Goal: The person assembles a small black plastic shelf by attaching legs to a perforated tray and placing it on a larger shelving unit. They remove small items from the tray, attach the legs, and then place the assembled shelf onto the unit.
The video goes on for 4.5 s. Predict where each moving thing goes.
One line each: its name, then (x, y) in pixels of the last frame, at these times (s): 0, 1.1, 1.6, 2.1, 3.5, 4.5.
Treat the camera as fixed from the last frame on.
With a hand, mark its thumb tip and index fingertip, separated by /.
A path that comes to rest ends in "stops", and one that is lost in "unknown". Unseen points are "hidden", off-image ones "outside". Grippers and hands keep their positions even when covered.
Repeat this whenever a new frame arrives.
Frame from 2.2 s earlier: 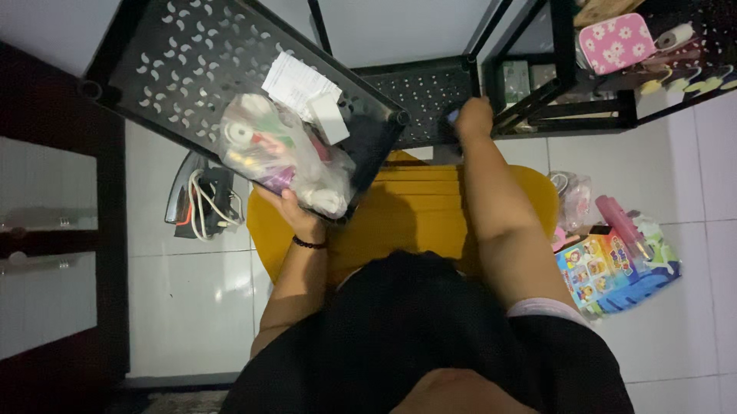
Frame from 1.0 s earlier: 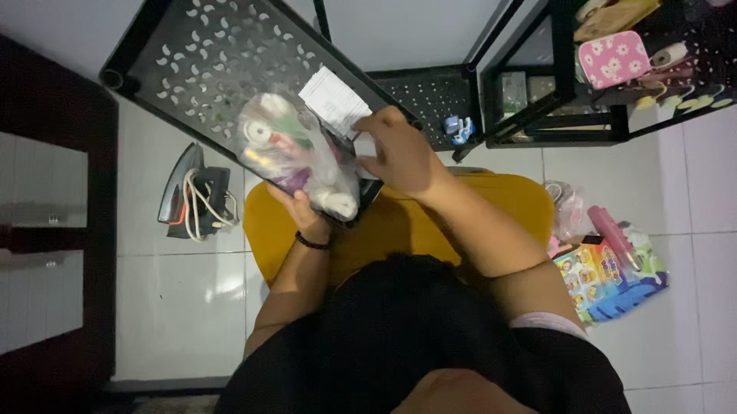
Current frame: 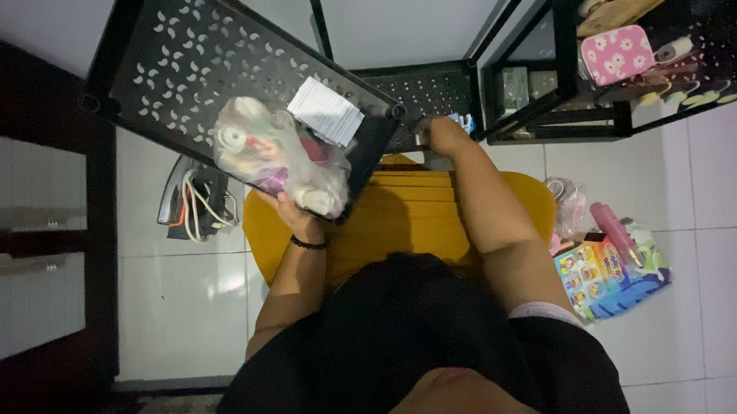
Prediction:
white folded paper: (325, 112) (333, 123) (461, 60) (449, 90) (441, 91) (441, 91)
small flat clear case: hidden hidden (351, 158) (351, 158) (364, 118) (421, 127)
left hand: (283, 195)/(259, 172) (295, 199)/(261, 171) (286, 197)/(258, 170) (282, 200)/(256, 171) (290, 195)/(256, 172) (301, 189)/(263, 168)
right hand: (431, 137)/(421, 132) (351, 138)/(343, 101) (469, 68)/(468, 58) (436, 116)/(433, 106) (390, 122)/(391, 117) (444, 88)/(447, 77)

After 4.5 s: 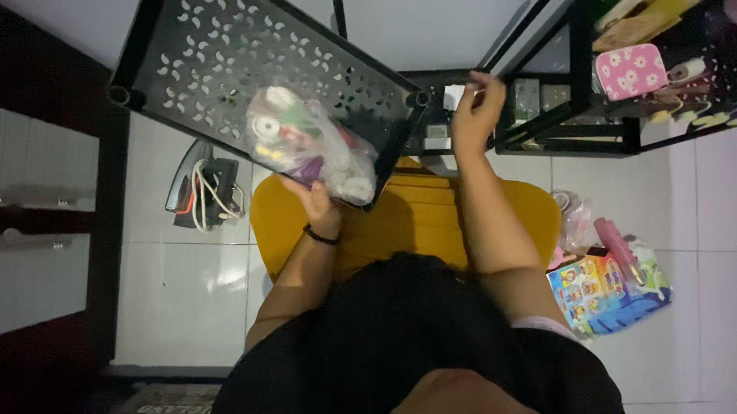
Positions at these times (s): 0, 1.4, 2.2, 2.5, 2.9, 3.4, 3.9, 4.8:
black perforated plastic tray: (265, 80) (208, 97) (202, 105) (203, 106) (203, 104) (219, 80) (380, 114) (461, 49)
clear plastic bag of small items: (311, 145) (402, 110) (367, 106) (380, 105) (372, 105) (375, 130) stops
left hand: (318, 182)/(281, 159) (254, 170)/(230, 157) (245, 167)/(228, 158) (248, 165)/(226, 156) (251, 165)/(229, 153) (245, 173)/(232, 143) (292, 126)/(314, 109) (342, 82)/(334, 45)
right hand: (466, 91)/(469, 80) (415, 98)/(415, 84) (384, 124)/(381, 112) (382, 125)/(389, 110) (362, 142)/(366, 112) (403, 91)/(394, 72) (523, 46)/(510, 7) (611, 59)/(603, 36)

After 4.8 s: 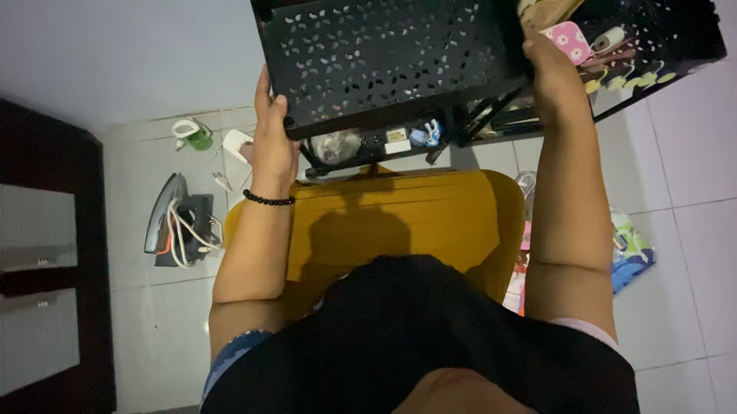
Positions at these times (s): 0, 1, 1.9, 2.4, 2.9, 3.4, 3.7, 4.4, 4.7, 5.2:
black perforated plastic tray: (391, 52) (383, 51) (381, 48) (377, 46) (381, 50) (383, 49) (384, 49) (382, 50) (377, 44) (377, 42)
left hand: (282, 97)/(270, 64) (269, 89)/(262, 59) (277, 103)/(256, 62) (274, 109)/(252, 68) (281, 113)/(258, 68) (287, 115)/(262, 67) (290, 113)/(264, 67) (285, 112)/(260, 62) (282, 109)/(257, 62) (294, 124)/(265, 79)
right hand: (530, 43)/(520, 24) (519, 53)/(514, 35) (513, 52)/(503, 35) (508, 54)/(497, 35) (515, 52)/(500, 34) (516, 48)/(501, 32) (517, 49)/(502, 34) (516, 49)/(506, 36) (432, 78)/(433, 53) (329, 120)/(323, 103)

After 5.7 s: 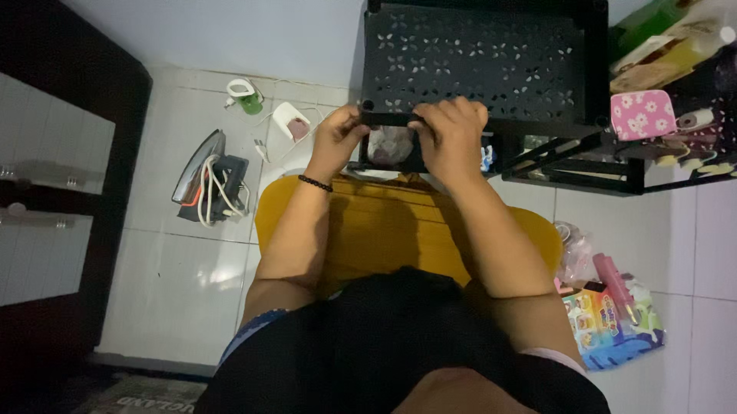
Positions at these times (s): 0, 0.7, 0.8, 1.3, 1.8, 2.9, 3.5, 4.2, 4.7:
left hand: (367, 128)/(366, 118) (369, 130)/(366, 119) (370, 130)/(368, 122) (370, 129)/(371, 122) (370, 130)/(372, 117) (366, 122)/(370, 121) (363, 117)/(377, 127) stops

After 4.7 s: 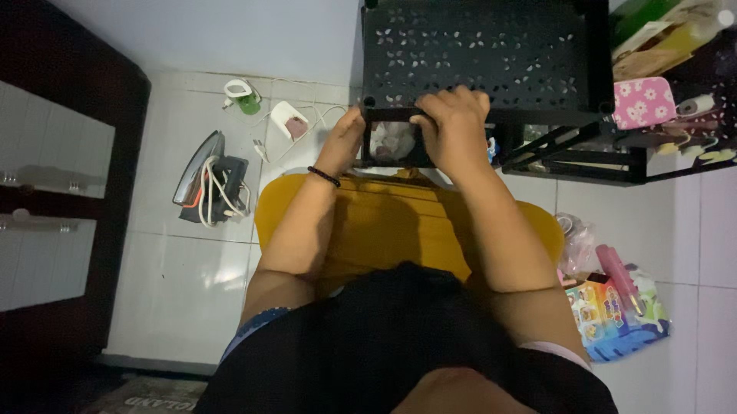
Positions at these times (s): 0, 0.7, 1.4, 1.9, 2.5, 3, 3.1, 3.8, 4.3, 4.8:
left hand: (361, 115)/(375, 123) (362, 116)/(373, 126) (364, 120)/(373, 125) (362, 71)/(353, 44) (367, 16)/outside (368, 12)/outside (369, 12)/outside (362, 10)/outside (369, 12)/outside (364, 8)/outside
right hand: (414, 119)/(418, 110) (413, 119)/(420, 113) (383, 119)/(387, 117) (421, 137)/(412, 115) (492, 143)/(487, 122) (494, 140)/(487, 122) stops

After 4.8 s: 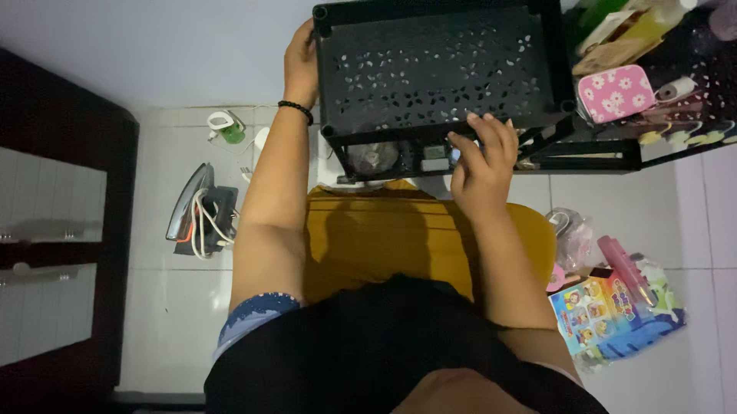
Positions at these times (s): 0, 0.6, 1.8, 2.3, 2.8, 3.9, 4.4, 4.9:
black perforated plastic tray: (439, 67) (439, 71) (408, 93) (407, 94) (407, 98) (401, 95) stops
left hand: (322, 35)/(320, 16) (316, 22)/(326, 2) (299, 26)/(310, 11) (297, 25)/(311, 14) (297, 27)/(305, 18) (389, 51)/(400, 9) (471, 53)/(536, 9) (469, 41)/(530, 2)
right hand: (466, 152)/(452, 139) (489, 146)/(485, 132) (532, 67)/(516, 57) (537, 60)/(520, 50) (531, 64)/(513, 57) (516, 48)/(492, 46) (516, 50)/(492, 49) (532, 41)/(506, 40)

